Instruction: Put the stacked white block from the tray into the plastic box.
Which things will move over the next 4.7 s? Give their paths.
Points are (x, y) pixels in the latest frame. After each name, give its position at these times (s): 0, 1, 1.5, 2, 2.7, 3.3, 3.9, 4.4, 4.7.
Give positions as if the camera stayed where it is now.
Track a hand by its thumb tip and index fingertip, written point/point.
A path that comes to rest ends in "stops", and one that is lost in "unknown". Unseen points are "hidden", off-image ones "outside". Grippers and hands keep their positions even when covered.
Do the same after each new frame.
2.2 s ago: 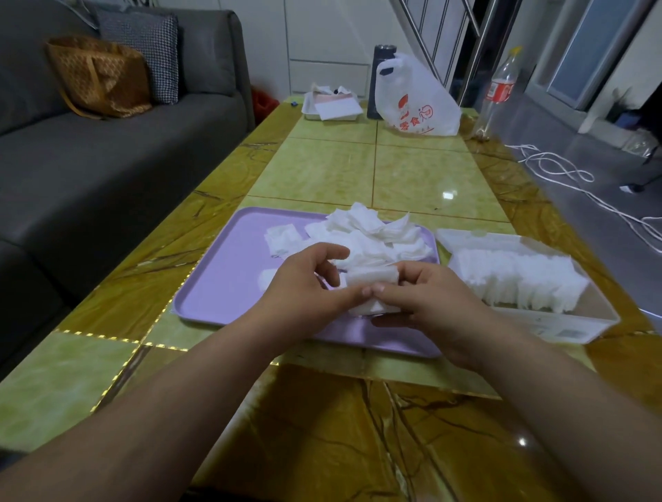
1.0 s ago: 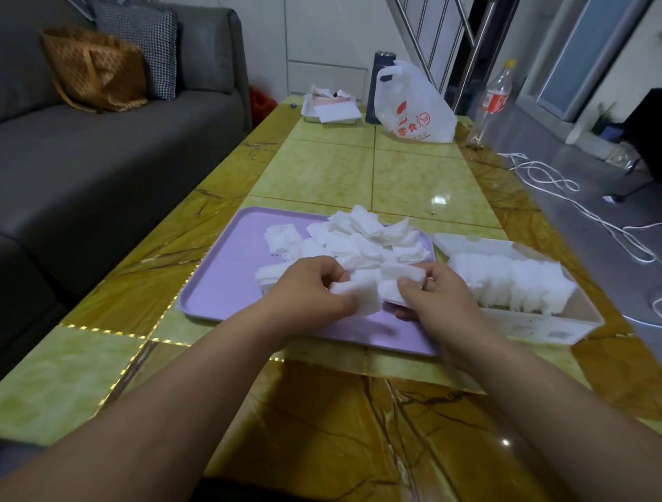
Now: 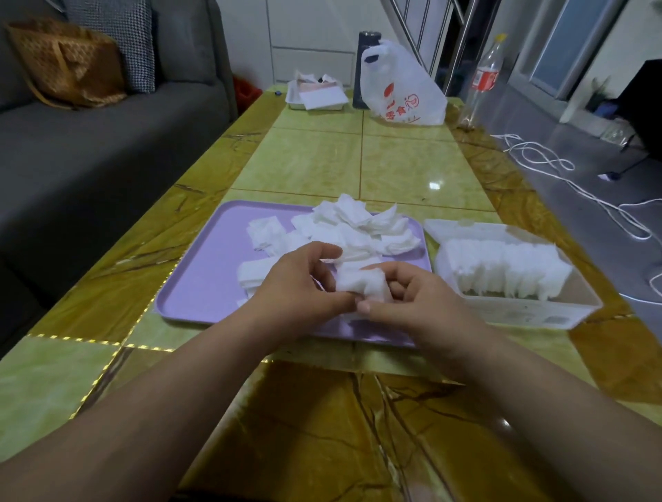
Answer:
stack of white cotton pads: (363, 284) (369, 275) (419, 256) (615, 243) (592, 250) (547, 252) (543, 260) (541, 254) (552, 251)
left hand: (356, 298)/(345, 261) (360, 290)/(360, 267) (442, 279)/(432, 251) (540, 270)/(565, 247) (549, 270)/(544, 275) (541, 270)/(534, 276) (535, 268)/(536, 261) (510, 277)/(516, 289) (507, 284)/(499, 295)
right hand: (362, 311)/(359, 283) (373, 289)/(378, 255) (421, 258)/(420, 256) (637, 245)/(639, 238) (589, 248)/(600, 249) (563, 271)/(561, 256) (540, 271)/(542, 274) (547, 269)/(574, 294) (526, 279)/(524, 293)

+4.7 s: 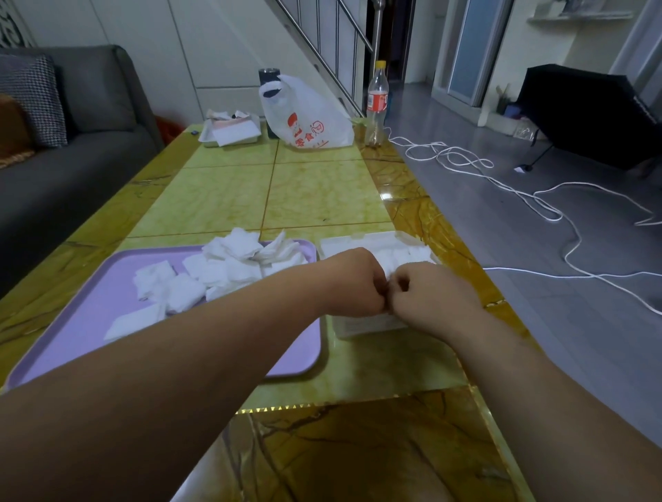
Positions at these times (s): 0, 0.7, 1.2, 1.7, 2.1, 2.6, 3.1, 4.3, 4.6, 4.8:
stack of white cotton pads: (136, 323) (136, 323) (192, 306) (218, 326) (227, 325) (212, 301) (239, 307) (240, 315) (237, 313) (232, 316)
left hand: (377, 294)/(374, 306) (229, 285)/(238, 277) (188, 320)/(202, 292) (196, 341)/(213, 302) (198, 329)/(218, 309) (182, 299)/(196, 295) (216, 315)/(217, 315) (211, 305)/(221, 317) (209, 307)/(212, 316) (208, 312)/(210, 320)
right hand: (395, 286)/(396, 299) (264, 300)/(259, 278) (240, 333)/(247, 299) (244, 325)/(235, 321) (253, 336)/(236, 300) (218, 333)/(238, 270) (241, 306)/(238, 289) (239, 322)/(233, 297) (233, 318)/(226, 296) (230, 319)/(224, 310)

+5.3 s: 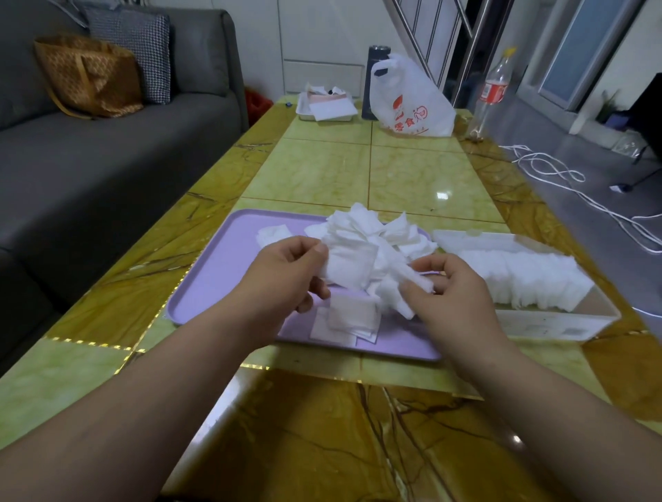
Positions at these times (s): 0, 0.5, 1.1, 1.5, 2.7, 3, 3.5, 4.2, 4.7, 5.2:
stack of white cotton pads: (398, 277) (382, 290) (376, 293) (384, 289) (386, 291) (388, 296) (384, 294) (394, 294) (391, 301) (391, 294)
left hand: (321, 248)/(329, 261) (364, 292)/(359, 288) (364, 287)/(349, 288) (363, 284)/(355, 292) (364, 289)/(358, 292) (375, 286)/(375, 280) (377, 286)/(382, 273) (377, 281)/(382, 282) (378, 284)/(384, 279) (375, 288)/(370, 281)
right hand: (401, 283)/(410, 268) (395, 293)/(394, 274) (389, 282)/(385, 267) (386, 283)/(372, 260) (401, 278)/(380, 266) (401, 304)/(376, 266) (399, 284)/(380, 258) (411, 287)/(394, 266) (400, 278)/(376, 269) (386, 298)/(379, 264)

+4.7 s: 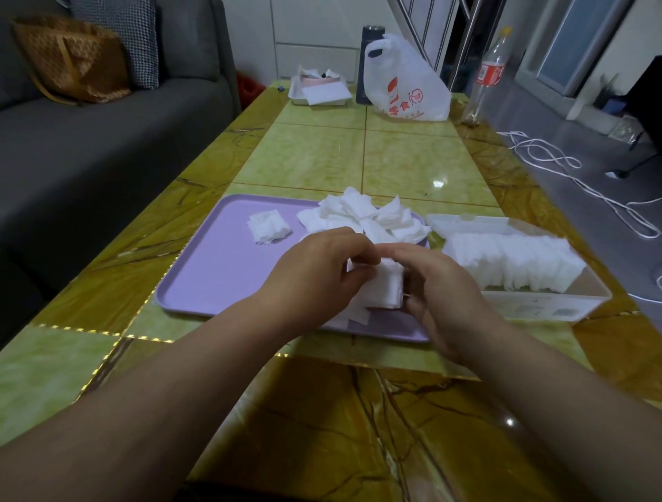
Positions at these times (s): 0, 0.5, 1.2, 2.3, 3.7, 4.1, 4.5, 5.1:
stack of white cotton pads: (382, 284) (382, 277) (367, 272) (367, 262) (368, 273) (372, 276) (365, 279) (370, 276)
left hand: (369, 267)/(375, 262) (365, 271)/(360, 264) (362, 291)/(360, 279) (352, 256)/(361, 280) (356, 257)/(347, 263) (358, 267)/(363, 270) (357, 257)/(350, 284) (365, 279)/(360, 267)
right hand: (391, 261)/(367, 252) (377, 281)/(370, 247) (384, 298)/(360, 248) (383, 266)/(383, 259) (375, 281)/(372, 262) (381, 272)/(376, 253) (381, 277)/(376, 260) (389, 269)/(395, 253)

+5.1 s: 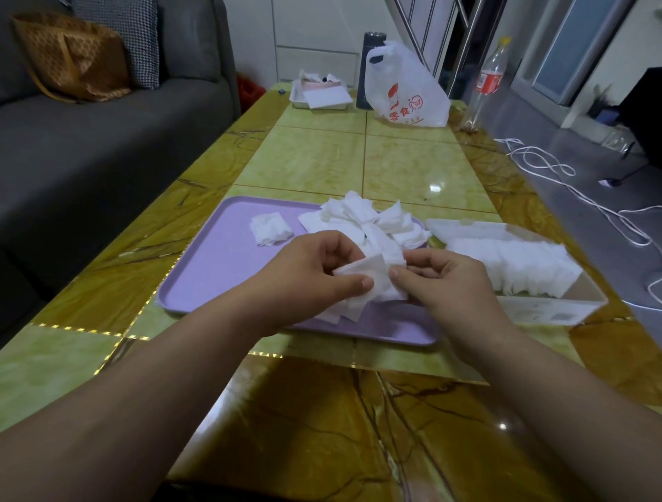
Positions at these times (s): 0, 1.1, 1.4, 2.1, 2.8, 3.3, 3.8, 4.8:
stack of white cotton pads: (372, 279) (373, 287) (378, 299) (381, 283) (386, 277) (388, 273) (394, 266) (379, 270)
folded white cotton pad: hidden hidden hidden (344, 303) (345, 293) (339, 275) (346, 254) (354, 261)
left hand: (368, 282)/(363, 270) (365, 292)/(361, 276) (374, 310)/(369, 296) (341, 276)/(345, 263) (340, 287)/(329, 279) (329, 262)/(329, 252) (333, 251)/(337, 232) (334, 257)/(333, 250)
right hand: (391, 273)/(397, 257) (388, 299)/(377, 276) (387, 276)/(384, 269) (384, 287)/(368, 271) (387, 275)/(384, 269) (386, 273)/(397, 269) (391, 270)/(395, 258) (386, 277)/(381, 257)

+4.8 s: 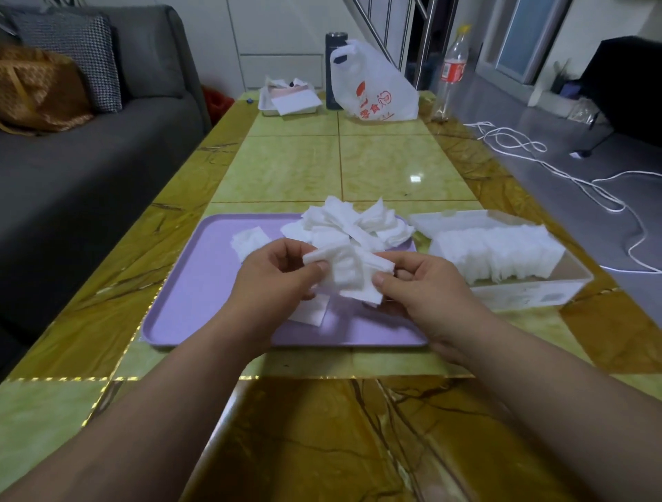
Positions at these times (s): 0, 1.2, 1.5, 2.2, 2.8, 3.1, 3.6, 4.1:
stack of white cotton pads: (367, 275) (347, 299) (349, 302) (370, 289) (357, 297) (359, 294) (358, 293) (365, 291)
flat white cotton pad: (310, 309) (310, 309) (310, 309) (310, 297) (348, 305) (355, 303) hidden hidden
wrinkled white cotton pad: (305, 263) (305, 263) (305, 263) (305, 263) (305, 263) (305, 263) (305, 263) (324, 274)
left hand: (321, 268)/(319, 261) (339, 306)/(332, 298) (301, 292)/(284, 279) (313, 291)/(304, 290) (349, 296)/(335, 296) (352, 295)/(339, 294) (353, 291)/(333, 295) (312, 277)/(312, 290)
right hand: (375, 281)/(368, 261) (360, 306)/(337, 270) (355, 307)/(342, 273) (368, 292)/(373, 275) (359, 297)/(352, 282) (361, 295)/(355, 277) (352, 302)/(351, 281) (365, 294)/(364, 279)

